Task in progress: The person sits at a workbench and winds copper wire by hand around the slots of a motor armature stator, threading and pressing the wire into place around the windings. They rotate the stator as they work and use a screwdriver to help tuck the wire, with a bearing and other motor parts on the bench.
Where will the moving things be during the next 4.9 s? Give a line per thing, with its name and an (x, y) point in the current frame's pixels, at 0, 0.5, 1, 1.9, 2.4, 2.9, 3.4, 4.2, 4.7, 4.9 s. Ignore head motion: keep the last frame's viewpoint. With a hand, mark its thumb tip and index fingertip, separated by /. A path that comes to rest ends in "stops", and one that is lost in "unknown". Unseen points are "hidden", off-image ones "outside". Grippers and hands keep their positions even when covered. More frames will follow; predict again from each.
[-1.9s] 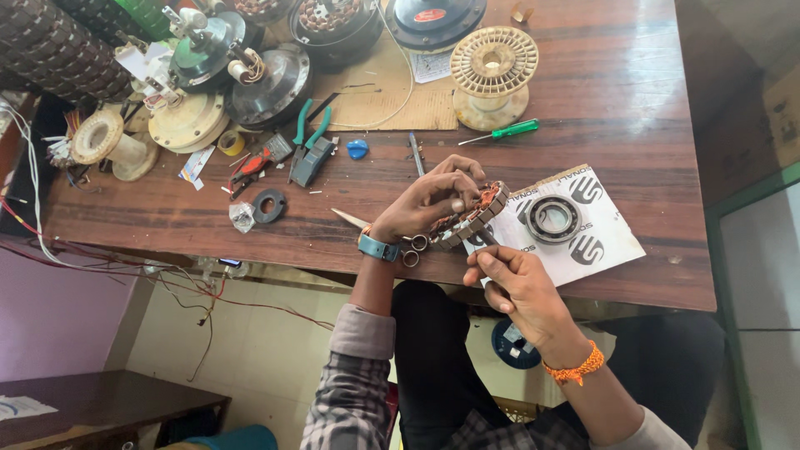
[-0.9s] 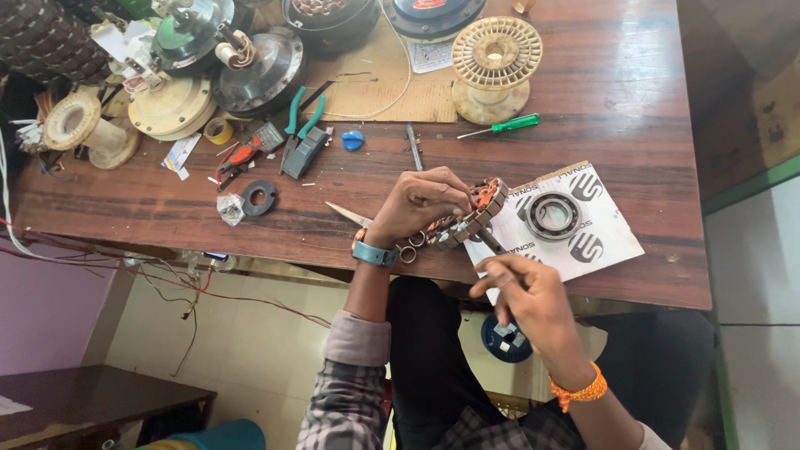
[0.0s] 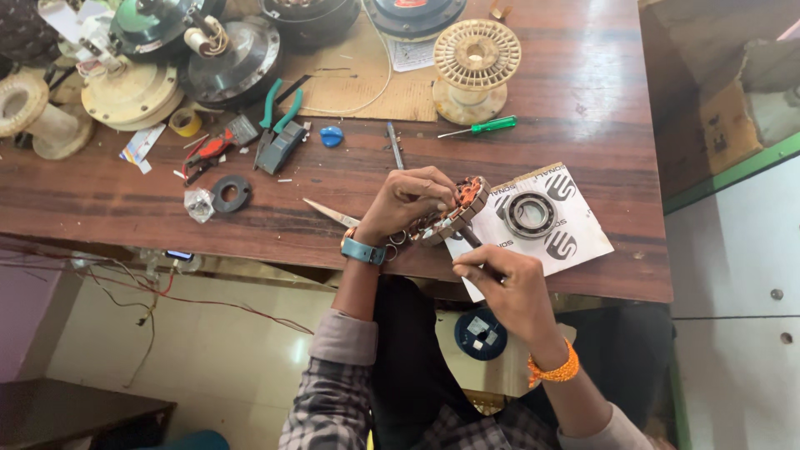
copper-wound motor stator with shaft: (456, 212) (451, 212) (456, 210) (449, 211) (452, 210) (464, 196) (457, 199) stops
thin copper wire strand: (455, 264) (459, 258) (456, 239) (466, 242) (478, 247) (474, 244) hidden hidden hidden hidden
left hand: (446, 208)/(453, 199) (427, 247)/(426, 216) (432, 238)/(445, 201) (444, 243)/(441, 211) (424, 248)/(419, 221) (444, 240)/(414, 203) (459, 255)/(444, 232) (470, 271)/(459, 254) (468, 250)/(460, 236) (478, 253)/(457, 257)
right hand: (458, 267)/(459, 260) (464, 263)/(463, 258) (459, 244)/(458, 242) (469, 246)/(469, 252) (481, 248)/(482, 253) (477, 246)/(481, 248) (478, 239)/(480, 235) (461, 224)/(458, 225) (481, 204)/(477, 220) (483, 207)/(480, 219)

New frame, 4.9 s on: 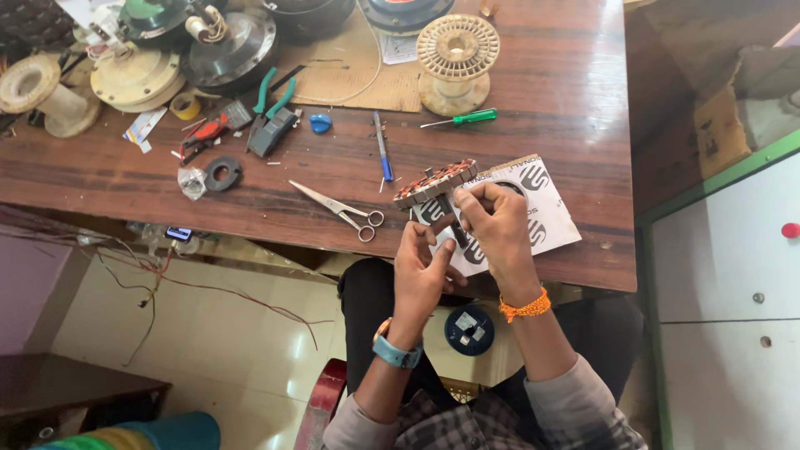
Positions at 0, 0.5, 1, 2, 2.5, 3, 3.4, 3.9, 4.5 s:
left hand: (453, 239)/(434, 242) (459, 223)/(437, 220) (463, 216)/(460, 206) (461, 245)/(464, 231) (465, 237)/(471, 220) (459, 256)/(469, 252) (453, 242)/(460, 238) (471, 250)/(474, 242) (478, 254)/(476, 250)
right hand: (459, 194)/(457, 206) (460, 192)/(461, 202) (468, 184)/(469, 197) (463, 188)/(461, 203) (455, 190)/(451, 207) (460, 208)/(462, 222) (484, 206)/(487, 218) (494, 196)/(497, 203) (501, 180)/(502, 179)

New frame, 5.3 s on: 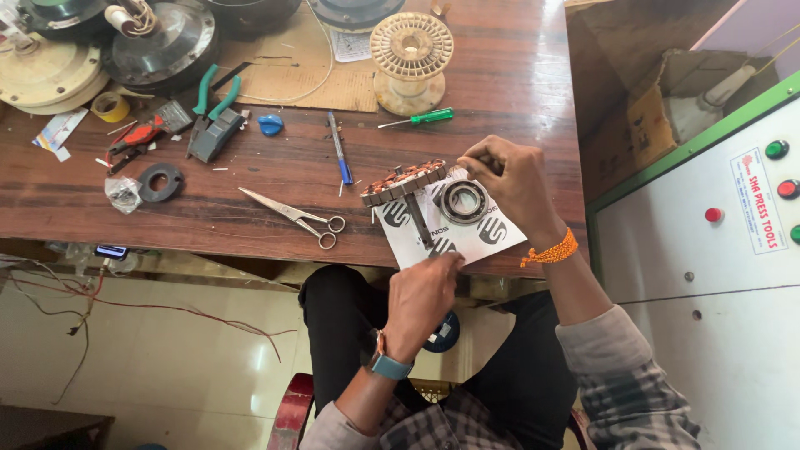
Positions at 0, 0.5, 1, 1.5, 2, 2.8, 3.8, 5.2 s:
thin copper wire strand: (459, 212) (482, 226) hidden hidden hidden hidden hidden hidden
left hand: (457, 266)/(458, 262) (498, 294)/(501, 290) (483, 325)/(498, 311) (478, 320)/(488, 313) (474, 313)/(483, 304) (471, 307)/(478, 304) (466, 312)/(477, 306) (467, 317)/(482, 312)
right hand: (460, 160)/(465, 157) (460, 159)/(464, 155) (464, 173)/(465, 164) (479, 198)/(473, 183) (472, 212)/(461, 188) (452, 227)/(447, 212) (467, 229)/(463, 220) (473, 228)/(472, 220)

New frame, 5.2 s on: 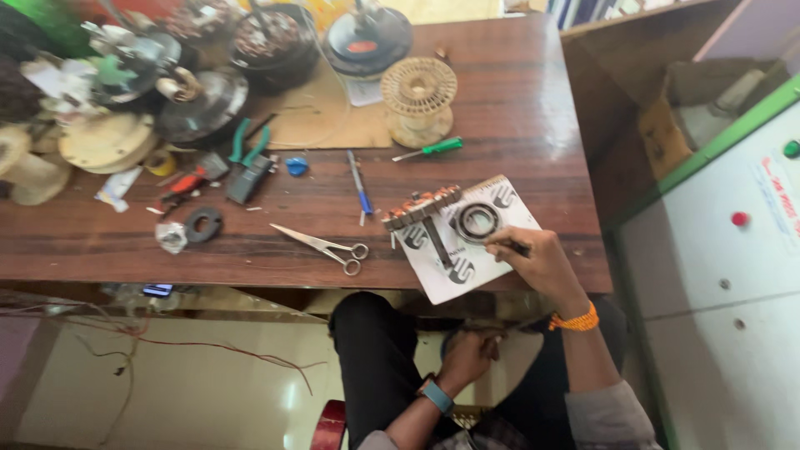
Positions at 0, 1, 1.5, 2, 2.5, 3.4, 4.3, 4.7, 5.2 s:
copper-wound motor stator with shaft: (422, 209) (422, 209) (422, 209) (422, 209) (422, 209) (422, 209) (431, 207) (400, 212) (391, 198)
left hand: (495, 339)/(509, 333) (501, 350)/(513, 346) (506, 355)/(519, 352) (501, 349)/(515, 348) (504, 342)/(515, 342) (490, 338)/(489, 332) (438, 218)/(434, 193) (387, 224)/(398, 199) (368, 197)/(371, 163)
right hand: (492, 248)/(490, 241) (497, 242)/(497, 238) (492, 280)/(482, 262) (511, 265)/(508, 263) (530, 211)/(535, 206) (493, 223)/(494, 223) (509, 215)/(505, 214) (489, 256)/(488, 253) (438, 303)/(435, 299)

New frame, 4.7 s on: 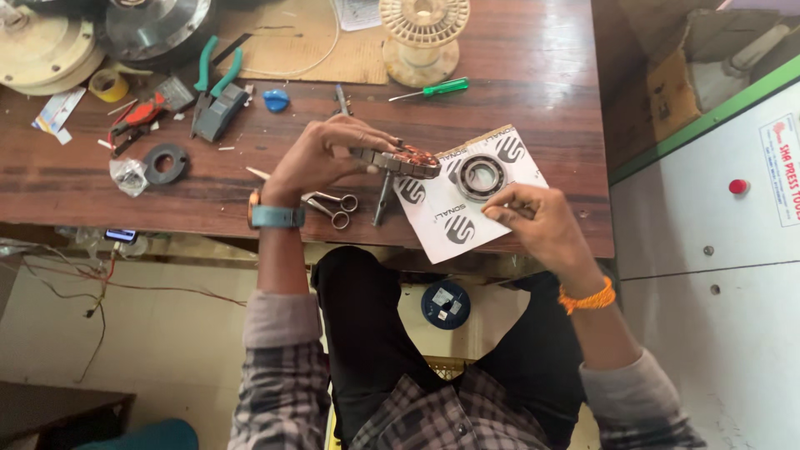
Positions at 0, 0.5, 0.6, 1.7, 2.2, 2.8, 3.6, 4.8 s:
copper-wound motor stator with shaft: (395, 160) (386, 143) (381, 137) stops
thin copper wire strand: hidden hidden hidden (430, 239) (421, 251) (417, 256) (440, 276) (347, 213)
left hand: (378, 173)/(392, 144) (357, 141)/(364, 100) (327, 170)/(326, 142) (421, 287)/(437, 279) (421, 310)/(428, 296) (419, 342)/(426, 331) (443, 342)/(450, 329) (312, 301)/(314, 284)
right hand: (487, 213)/(485, 210) (429, 260)/(427, 256) (424, 261)/(421, 256) (437, 199)/(441, 189) (430, 146)/(433, 137) (422, 160)/(432, 154) (429, 133)/(438, 133) (378, 97)/(389, 87)

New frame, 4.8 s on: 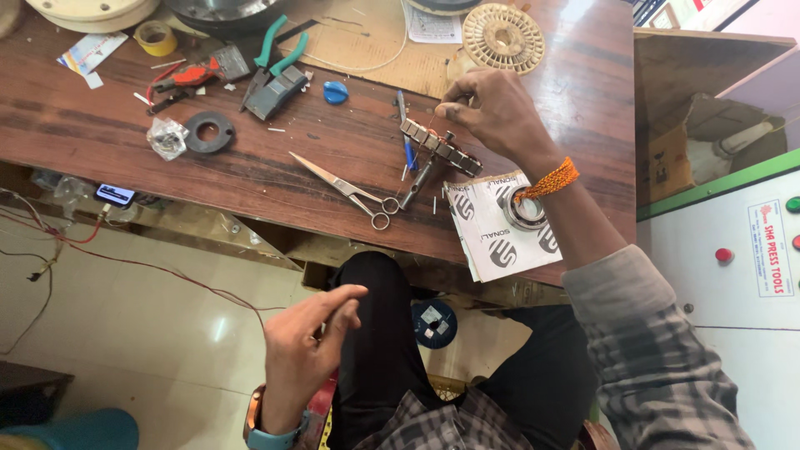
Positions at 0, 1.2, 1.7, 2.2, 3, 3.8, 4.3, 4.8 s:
copper-wound motor stator with shaft: (440, 148) (440, 148) (440, 148) (440, 148) (440, 148) (440, 148) (440, 148) (477, 171)
thin copper wire strand: (395, 219) (336, 174) (354, 182) (365, 205) (359, 226) (346, 329) (351, 337) (393, 299)
left hand: (352, 302)/(358, 285) (264, 237)/(262, 225) (277, 235)/(274, 223) (312, 268)/(312, 259) (336, 300)/(336, 295) (321, 300)/(324, 294) (316, 305)/(318, 299) (331, 329)/(332, 317)
right hand: (440, 112)/(451, 105) (425, 109)/(433, 105) (441, 123)/(447, 123) (442, 99)/(450, 99) (395, 106)/(400, 100) (431, 202)/(436, 195) (500, 196)/(504, 191) (512, 171)/(515, 169)

